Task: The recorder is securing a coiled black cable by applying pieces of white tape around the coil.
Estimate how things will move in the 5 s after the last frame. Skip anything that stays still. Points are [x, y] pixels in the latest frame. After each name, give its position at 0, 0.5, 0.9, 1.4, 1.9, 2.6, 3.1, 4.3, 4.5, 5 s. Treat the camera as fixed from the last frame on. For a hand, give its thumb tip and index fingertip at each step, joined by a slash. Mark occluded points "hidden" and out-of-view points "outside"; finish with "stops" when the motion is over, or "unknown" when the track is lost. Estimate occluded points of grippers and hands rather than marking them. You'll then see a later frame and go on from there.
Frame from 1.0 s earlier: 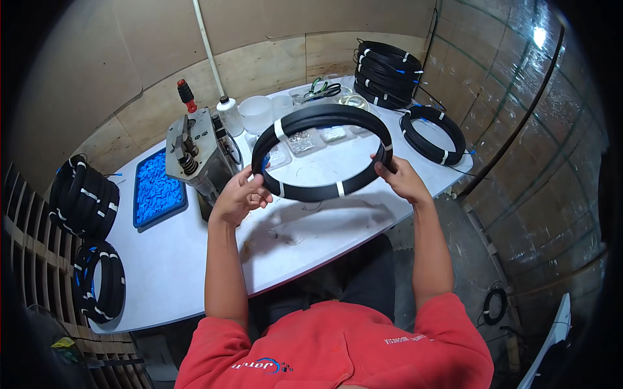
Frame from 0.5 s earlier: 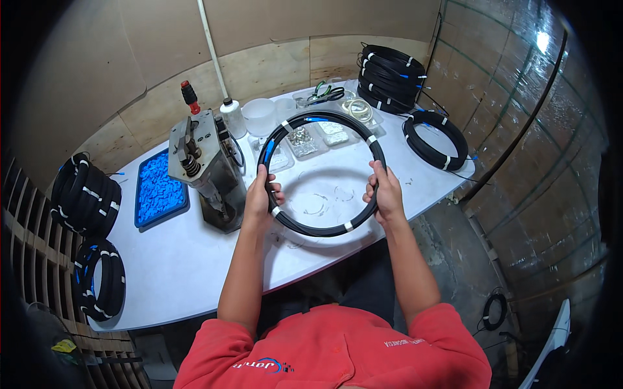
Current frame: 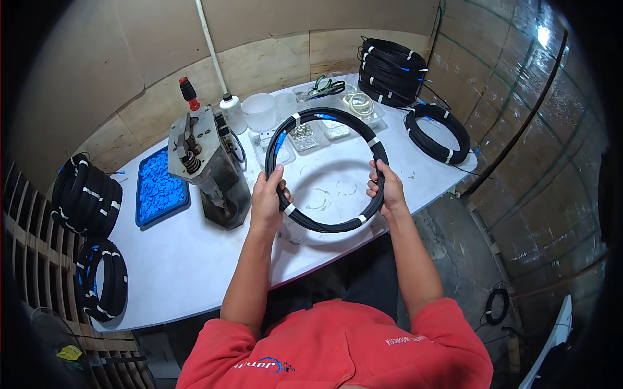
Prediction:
black cable coil with white tape: [326, 170] [317, 174] [316, 177] [320, 176] [319, 177] [319, 173] [320, 174] [153, 261] [135, 274] [88, 271]
left hand: [277, 166]/[278, 174] [265, 171]/[265, 180] [262, 175]/[262, 184] [268, 176]/[265, 186] [265, 178]/[264, 187] [264, 180]/[266, 179] [273, 178]/[270, 180] [136, 304]/[132, 294] [122, 313]/[120, 306] [80, 306]/[82, 304]
right hand: [379, 161]/[371, 163] [373, 169]/[368, 163] [371, 169]/[369, 169] [373, 176]/[371, 160] [371, 179]/[369, 160] [372, 178]/[375, 157] [374, 160]/[372, 158] [181, 214]/[177, 202] [152, 230]/[148, 216] [97, 239]/[93, 220]

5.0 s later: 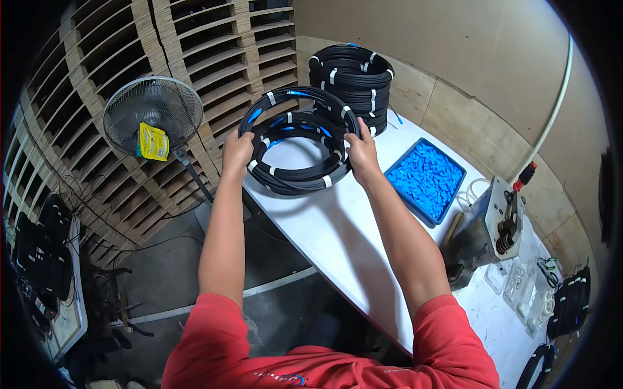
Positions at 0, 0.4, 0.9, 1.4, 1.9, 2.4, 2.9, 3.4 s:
right hand: [345, 136]/[356, 119] [337, 127]/[345, 118] [336, 127]/[341, 122] stops

